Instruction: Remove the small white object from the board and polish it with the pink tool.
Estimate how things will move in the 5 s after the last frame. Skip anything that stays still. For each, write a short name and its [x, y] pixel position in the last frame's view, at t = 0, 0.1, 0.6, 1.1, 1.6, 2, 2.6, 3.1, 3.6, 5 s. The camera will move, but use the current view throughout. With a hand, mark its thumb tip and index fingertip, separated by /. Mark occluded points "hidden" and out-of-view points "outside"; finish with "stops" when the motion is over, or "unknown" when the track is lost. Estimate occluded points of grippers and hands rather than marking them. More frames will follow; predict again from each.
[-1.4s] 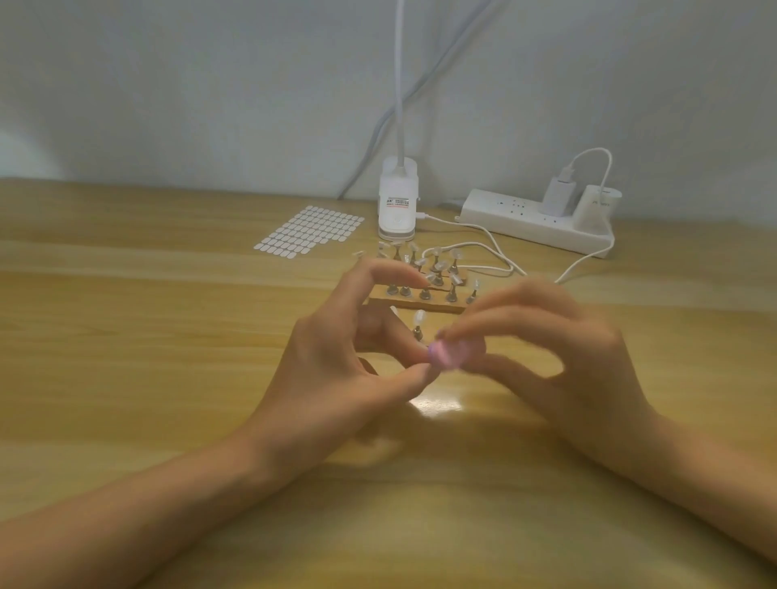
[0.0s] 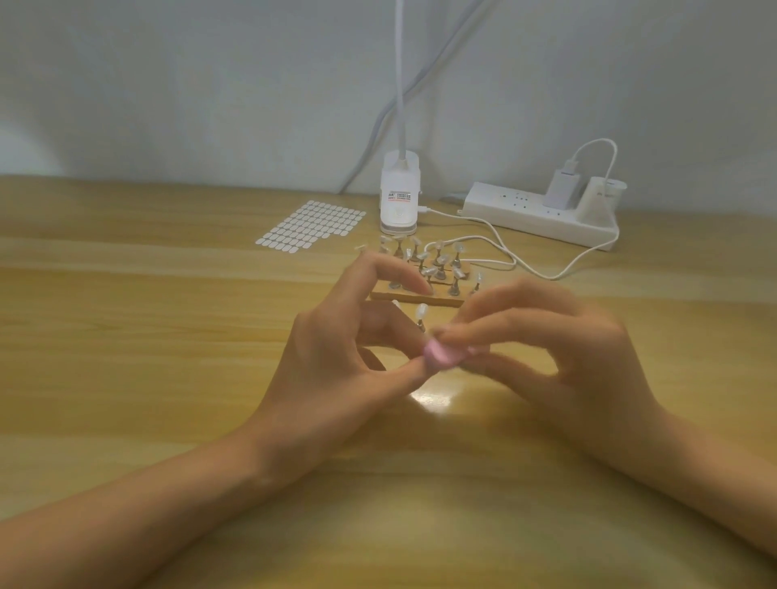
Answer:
pink and purple nail buffer: [446, 353] [450, 339] [459, 327] [461, 331] [469, 317] [474, 305] [444, 348] [456, 331] [454, 348] [476, 317]
right hand: [457, 348]/[444, 322] [458, 344]/[446, 318] [463, 342]/[448, 316] [455, 344]/[449, 318] [466, 326]/[460, 301] [470, 318]/[468, 296] [463, 343]/[444, 318] [470, 336]/[452, 309] [461, 344]/[449, 318] [469, 324]/[465, 303]

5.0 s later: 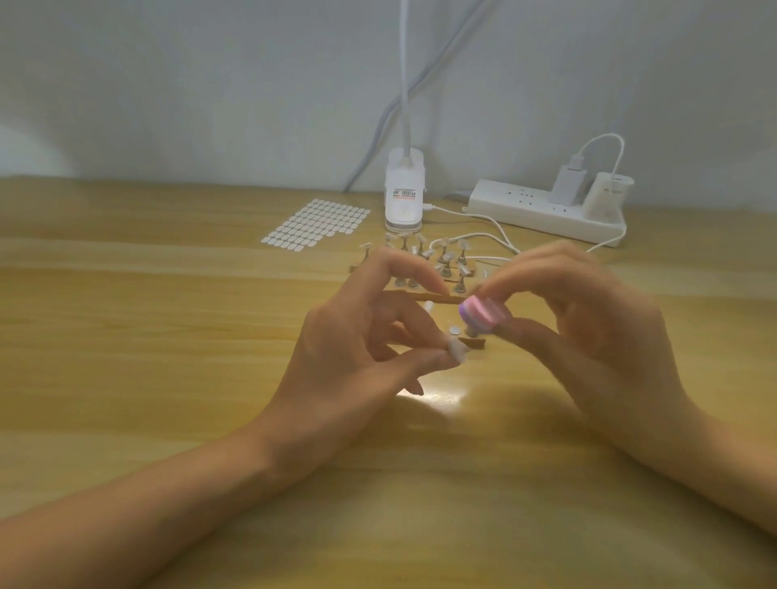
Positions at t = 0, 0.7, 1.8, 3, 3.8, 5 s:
pink and purple nail buffer: [483, 313] [490, 307] [469, 347] [482, 316] [471, 331] [454, 346]
white nail tip on metal stand: [456, 350] [462, 353] [461, 368] [437, 335] hidden hidden
left hand: [472, 349]/[445, 285] [474, 351]/[441, 290] [475, 356]/[434, 310] [458, 332]/[420, 278] [453, 339]/[425, 269] [463, 340]/[423, 292]
right hand: [476, 321]/[472, 300] [483, 311]/[483, 301] [471, 332]/[471, 323] [487, 317]/[479, 303] [474, 332]/[468, 307] [460, 342]/[449, 323]

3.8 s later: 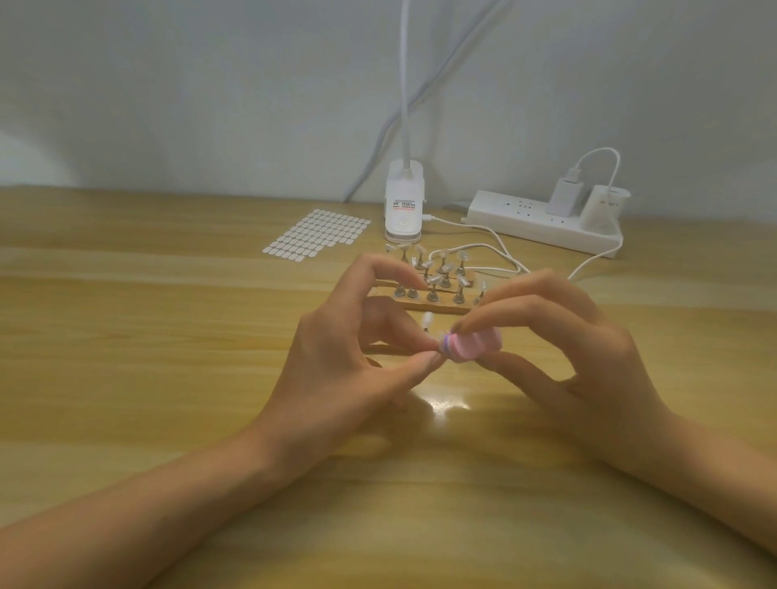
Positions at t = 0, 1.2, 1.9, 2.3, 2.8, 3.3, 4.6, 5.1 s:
pink and purple nail buffer: [470, 344] [453, 359] [453, 350] [444, 369] [461, 344] [459, 341] [477, 324] [476, 327]
left hand: [452, 351]/[424, 282] [462, 352]/[422, 305] [463, 352]/[422, 305] [470, 353]/[425, 308] [460, 359]/[425, 310] [463, 355]/[424, 308] [462, 359]/[432, 303] [452, 357]/[433, 300]
right hand: [473, 344]/[467, 320] [459, 354]/[448, 335] [470, 348]/[451, 325] [465, 354]/[446, 331] [471, 345]/[459, 317] [469, 349]/[454, 318] [477, 331]/[467, 311] [474, 338]/[464, 316]

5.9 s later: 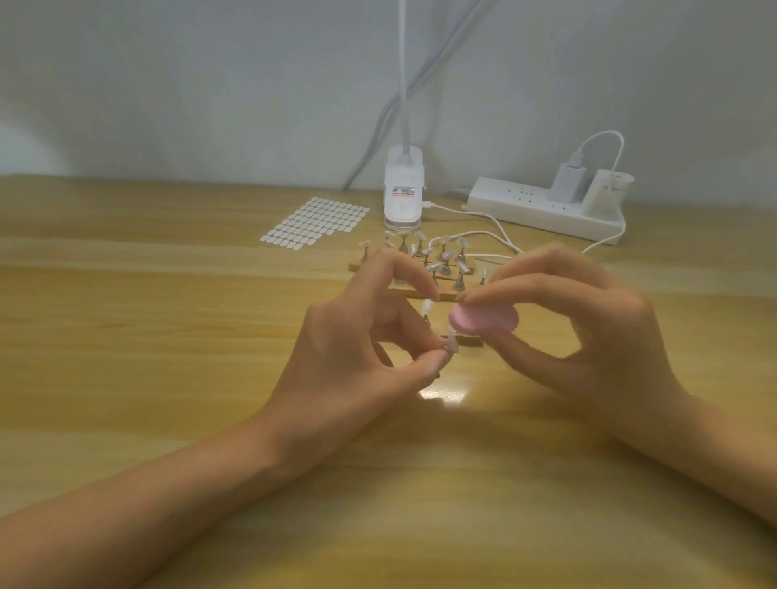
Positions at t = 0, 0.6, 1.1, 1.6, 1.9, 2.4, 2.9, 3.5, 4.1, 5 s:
pink and purple nail buffer: [483, 317] [465, 347] [464, 348] [468, 330] [457, 356] [455, 360] [454, 364] [469, 332] [482, 318] [506, 276]
left hand: [452, 348]/[436, 292] [451, 348]/[434, 294] [472, 341]/[438, 298] [473, 353]/[441, 289] [472, 355]/[436, 295] [470, 360]/[431, 309] [470, 359]/[426, 314] [466, 358]/[424, 310] [469, 351]/[421, 308] [457, 333]/[436, 271]
right hand: [477, 326]/[467, 304] [460, 343]/[451, 319] [462, 338]/[454, 316] [466, 329]/[458, 310] [458, 346]/[450, 325] [462, 344]/[449, 331] [461, 347]/[448, 334] [476, 326]/[457, 314] [479, 319]/[468, 304] [504, 282]/[499, 269]

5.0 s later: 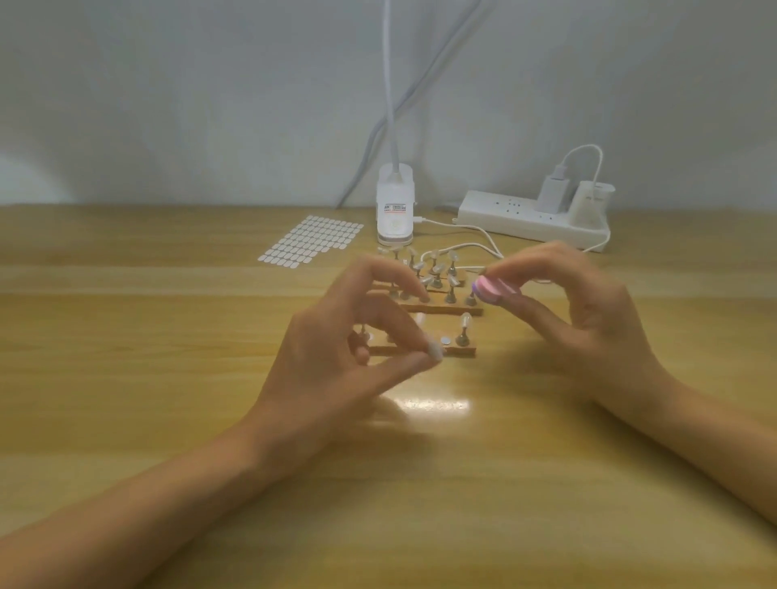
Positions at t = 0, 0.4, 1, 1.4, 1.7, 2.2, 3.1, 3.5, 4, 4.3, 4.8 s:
pink and purple nail buffer: [492, 289] [493, 281] [489, 285] [505, 271] [529, 251] [477, 308] [469, 325] [460, 342] [467, 330] [469, 333] [458, 355]
white nail tip on metal stand: [435, 352] [442, 307] [445, 325] [466, 323] [459, 323] [444, 324] stops
white nail tip on metal stand: [465, 328] [465, 328] [465, 328] [473, 335] [479, 340] [458, 346] [455, 347] [458, 351] [461, 356] [467, 358] hidden
left hand: [445, 346]/[422, 289] [452, 315]/[461, 242] [457, 330]/[472, 260] [479, 326]/[482, 283] [477, 331]/[499, 305] [459, 354]/[436, 288] [455, 345]/[415, 298] [447, 345]/[412, 317] [458, 351]/[405, 321] [466, 347]/[406, 321] [453, 346]/[400, 325]
right hand: [491, 295]/[485, 283] [493, 291]/[487, 276] [491, 296]/[484, 279] [506, 275]/[498, 264] [532, 252]/[522, 233] [485, 311]/[472, 288] [466, 336]/[461, 306] [461, 344]/[452, 316] [469, 336]/[459, 315] [473, 337]/[458, 310] [463, 343]/[453, 319]

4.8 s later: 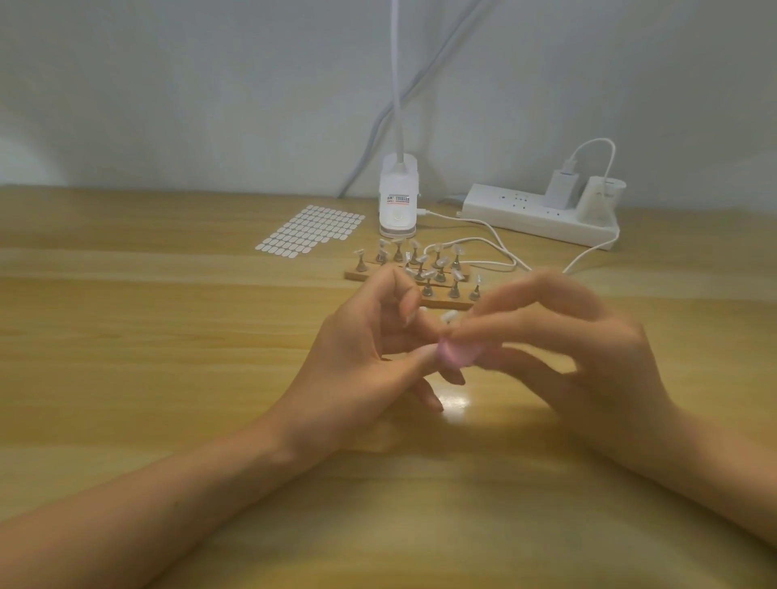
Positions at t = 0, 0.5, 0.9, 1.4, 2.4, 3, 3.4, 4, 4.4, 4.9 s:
pink and purple nail buffer: [463, 351] [462, 358] [471, 339] [462, 357] [486, 315] [466, 345] [475, 325] stops
left hand: [458, 342]/[402, 318] [467, 348]/[400, 319] [467, 347]/[400, 318] [453, 343]/[399, 317] [455, 348]/[405, 316] [463, 354]/[405, 318] [453, 354]/[407, 319] [444, 354]/[412, 318] [444, 355]/[417, 318] [446, 357]/[419, 319]
right hand: [468, 339]/[458, 313] [468, 349]/[457, 319] [466, 345]/[457, 318] [466, 347]/[457, 320] [485, 325]/[471, 297] [483, 331]/[468, 301] [487, 319]/[472, 295] [477, 332]/[465, 308] stops

